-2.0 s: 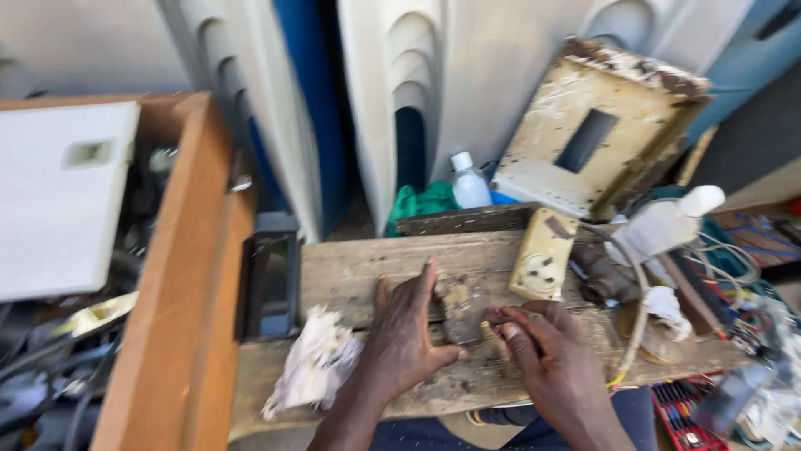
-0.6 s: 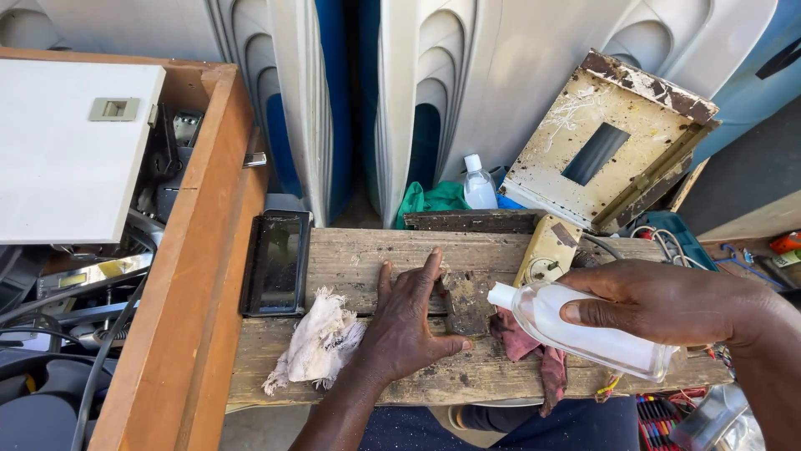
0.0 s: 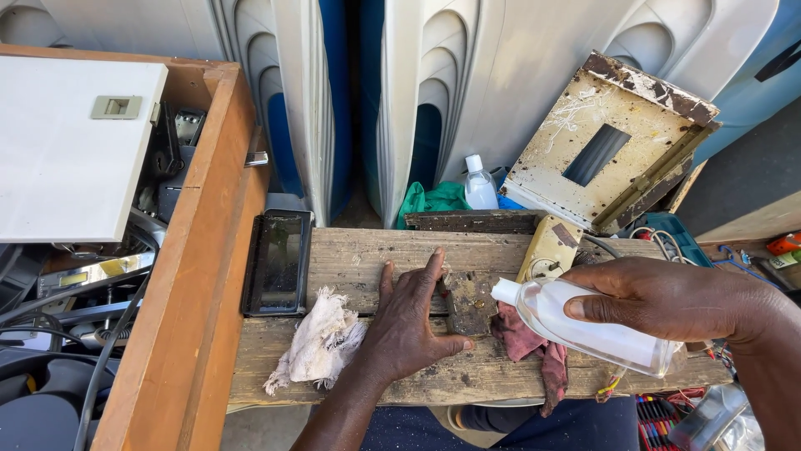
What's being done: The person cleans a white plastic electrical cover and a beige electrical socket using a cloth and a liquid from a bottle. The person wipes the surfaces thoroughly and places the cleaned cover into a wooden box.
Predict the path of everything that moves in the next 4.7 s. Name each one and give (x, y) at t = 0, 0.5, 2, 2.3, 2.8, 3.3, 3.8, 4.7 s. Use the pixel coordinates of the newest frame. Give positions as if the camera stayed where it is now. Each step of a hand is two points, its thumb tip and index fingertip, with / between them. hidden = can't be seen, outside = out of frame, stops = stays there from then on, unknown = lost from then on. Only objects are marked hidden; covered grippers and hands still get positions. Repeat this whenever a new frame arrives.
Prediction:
small cream circuit breaker: (469, 302) (474, 302) (472, 301) (470, 299) (458, 292) (464, 305) (454, 303) (440, 280)
reddish-pink cloth: (532, 348) (532, 348) (523, 324) (533, 346) (475, 310) (485, 336) hidden hidden
large clear bottle with white cap: (591, 326) (598, 329) (662, 244) stops
right hand: (572, 306)/(554, 280) (611, 321)/(579, 293) (517, 339)/(528, 317) (554, 355)/(533, 334) (464, 317)/(479, 294) (484, 313)/(476, 301) (464, 283)/(459, 290) (449, 294)/(453, 309)

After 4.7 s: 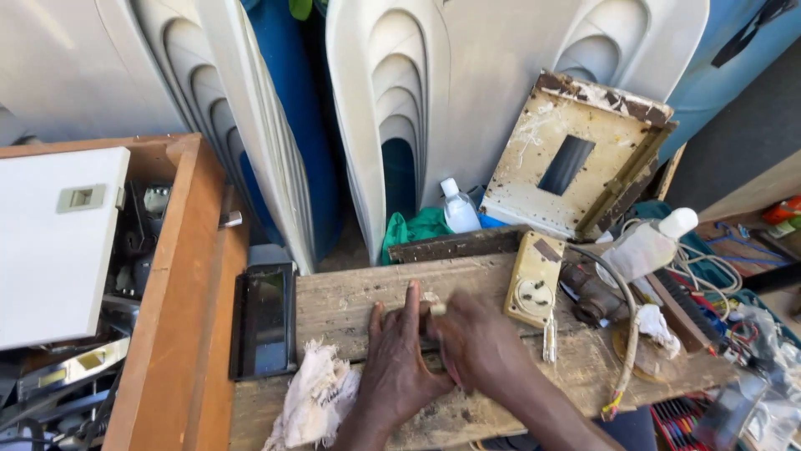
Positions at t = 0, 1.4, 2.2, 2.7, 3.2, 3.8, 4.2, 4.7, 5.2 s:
small cream circuit breaker: (432, 316) (454, 336) (455, 333) (445, 327) (463, 328) (456, 330) (459, 333) (458, 340) (454, 343)
reddish-pink cloth: hidden (474, 351) (478, 375) hidden hidden hidden (528, 388) (495, 373) (506, 381)
left hand: (470, 376)/(413, 281) (466, 379)/(424, 283) (467, 376)/(431, 286) (469, 374)/(425, 283) (468, 373)/(426, 284) (465, 377)/(426, 287) (469, 376)/(425, 285) (475, 378)/(434, 302) (470, 393)/(450, 311)
right hand: (443, 328)/(449, 344) (471, 319)/(467, 323) (482, 326)/(476, 329) (460, 319)/(457, 330) (460, 369)/(462, 365) (478, 349)/(477, 359) (523, 361)/(519, 349) (490, 350)/(485, 347) (474, 328)/(477, 341)

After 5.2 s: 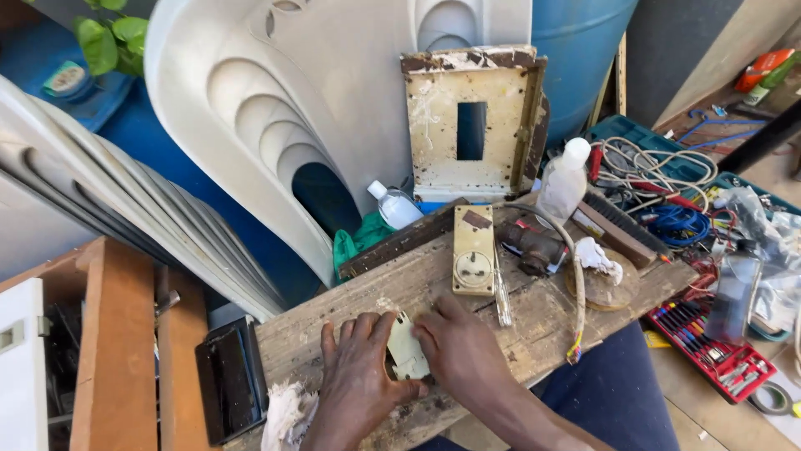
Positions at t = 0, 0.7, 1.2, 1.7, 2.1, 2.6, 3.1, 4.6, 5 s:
small cream circuit breaker: (405, 346) (417, 342) (404, 344) (408, 340) (412, 346) (410, 346) (408, 355) (380, 352) (404, 361)
reddish-pink cloth: (454, 368) (468, 375) (419, 354) (437, 373) (444, 379) (442, 374) (433, 368) (461, 388) (444, 376)
left hand: (431, 389)/(395, 315) (435, 380)/(393, 306) (429, 379)/(382, 319) (434, 371)/(381, 319) (436, 374)/(383, 318) (431, 381)/(393, 314) (428, 391)/(390, 318) (405, 399)/(373, 338) (418, 402)/(405, 337)
right hand: (414, 328)/(425, 337) (462, 340)/(455, 338) (415, 358)/(410, 346) (430, 364)/(427, 352) (438, 350)/(435, 354) (430, 341)/(426, 345) (411, 323)/(410, 334) (464, 350)/(454, 349) (433, 348)/(425, 356)

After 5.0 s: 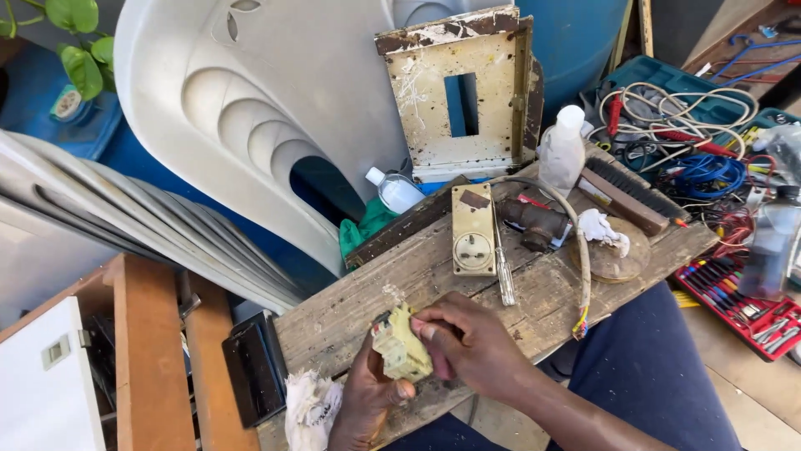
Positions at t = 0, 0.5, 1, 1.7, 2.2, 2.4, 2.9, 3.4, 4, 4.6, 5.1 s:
small cream circuit breaker: (400, 345) (395, 326) (388, 325) (397, 319) (393, 323) (391, 323) (380, 320) (381, 319) (386, 313) (396, 306) (396, 311)
reddish-pink cloth: (438, 357) (444, 374) (454, 343) stops
large clear bottle with white cap: (562, 152) (562, 152) (562, 152) (515, 235) (491, 322) (482, 315) (456, 308) (465, 298) (477, 291) (571, 112) (552, 148)
left hand: (412, 386)/(403, 320) (409, 362)/(375, 311) (413, 349)/(360, 301) (407, 342)/(364, 304) (432, 340)/(354, 303) (429, 338)/(343, 303) (422, 335)/(334, 301) (424, 334)/(334, 301) (428, 333)/(340, 295) (430, 327)/(354, 288) (428, 331)/(351, 290)
right hand: (422, 334)/(416, 341) (441, 359)/(432, 357) (547, 228)/(584, 191) (494, 251)/(493, 209) (441, 344)/(478, 324) (429, 337)/(452, 308) (399, 332)/(419, 311) (412, 318)/(444, 297) (441, 303)/(458, 292) (568, 129)/(597, 113) (541, 148)/(575, 86)

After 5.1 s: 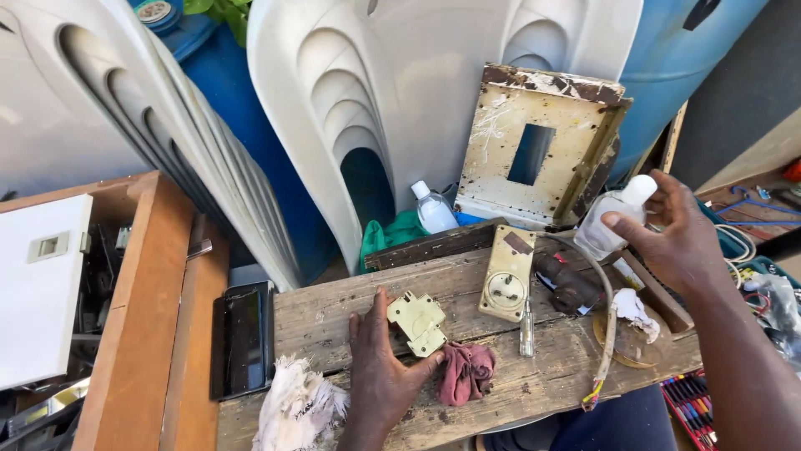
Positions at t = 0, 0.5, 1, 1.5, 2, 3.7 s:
small cream circuit breaker: (417, 322) (417, 326) (411, 324) (400, 331) (404, 326) (419, 324)
reddish-pink cloth: (466, 372) (466, 372) (444, 327) (410, 322) hidden hidden
right hand: (611, 215)/(652, 172) (505, 332)/(497, 304) (429, 335)/(426, 316) (409, 322)/(413, 322) (419, 335)/(430, 342) (423, 358)/(434, 363)

